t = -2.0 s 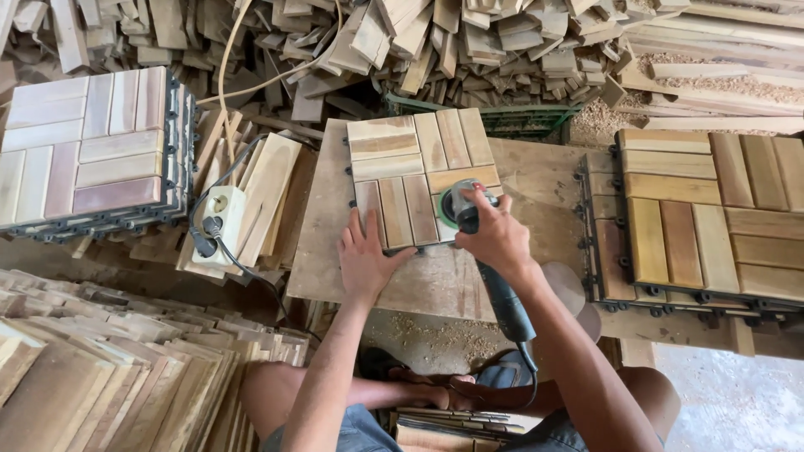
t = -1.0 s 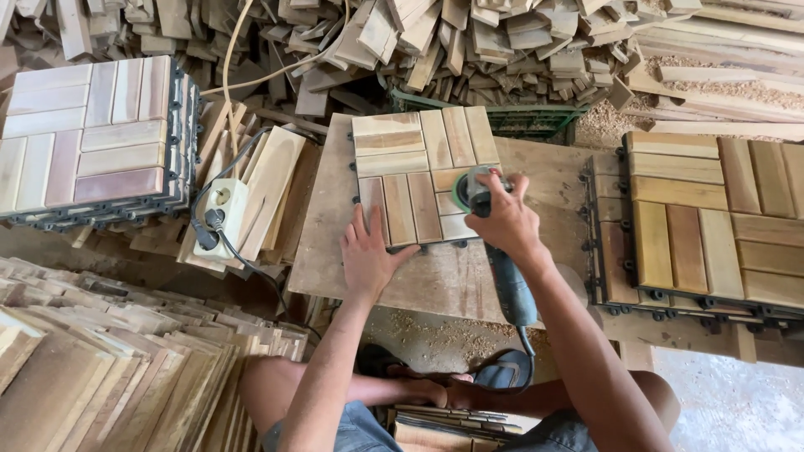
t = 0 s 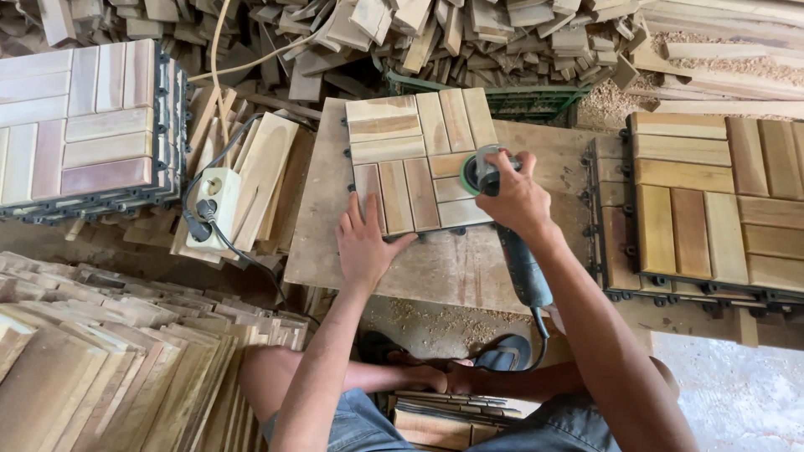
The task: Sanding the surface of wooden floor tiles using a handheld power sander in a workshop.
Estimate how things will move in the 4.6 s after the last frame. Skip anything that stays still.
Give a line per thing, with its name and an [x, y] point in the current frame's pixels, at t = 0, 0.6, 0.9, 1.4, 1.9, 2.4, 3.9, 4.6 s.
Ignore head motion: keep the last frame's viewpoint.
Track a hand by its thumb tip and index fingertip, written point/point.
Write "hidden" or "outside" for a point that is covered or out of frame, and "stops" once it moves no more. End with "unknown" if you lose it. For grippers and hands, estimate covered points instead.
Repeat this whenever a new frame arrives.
teal power sander with green disc: [510, 230] [518, 224] [483, 226] [479, 220] [518, 215] [505, 215] [519, 209] [461, 220]
right hand: [482, 201]/[490, 163] [495, 194]/[508, 156] [456, 196]/[461, 157] [450, 191]/[454, 151] [495, 184]/[505, 147] [480, 185]/[489, 147] [497, 178]/[508, 141] [432, 191]/[433, 154]

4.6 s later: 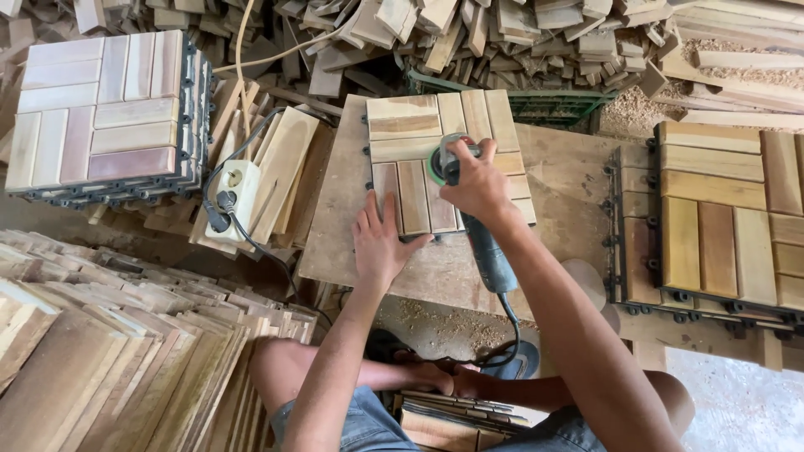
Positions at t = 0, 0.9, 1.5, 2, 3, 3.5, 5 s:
teal power sander with green disc: [476, 221] [523, 216] [541, 214] [507, 216] [533, 215] [523, 219] [503, 223]
right hand: [449, 190]/[451, 154] [501, 186]/[512, 147] [520, 181]/[533, 144] [483, 185]/[492, 146] [512, 185]/[525, 145] [501, 190]/[512, 150] [481, 196]/[488, 157]

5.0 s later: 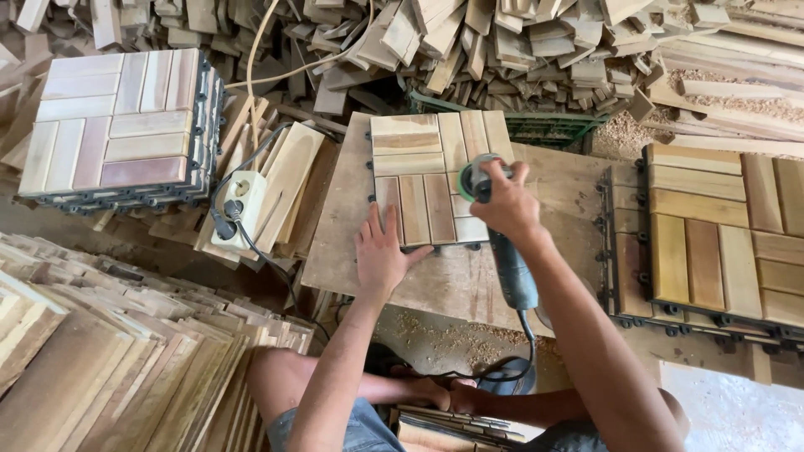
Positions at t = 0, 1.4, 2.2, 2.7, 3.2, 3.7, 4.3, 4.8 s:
teal power sander with green disc: [500, 236] [548, 232] [472, 237] [521, 234] [517, 242] [499, 245] [482, 248] [499, 240]
right hand: [479, 209]/[486, 173] [528, 199]/[540, 164] [446, 210]/[446, 172] [499, 204]/[509, 167] [495, 212]/[507, 174] [474, 216]/[479, 176] [455, 217]/[459, 178] [476, 211]/[482, 174]

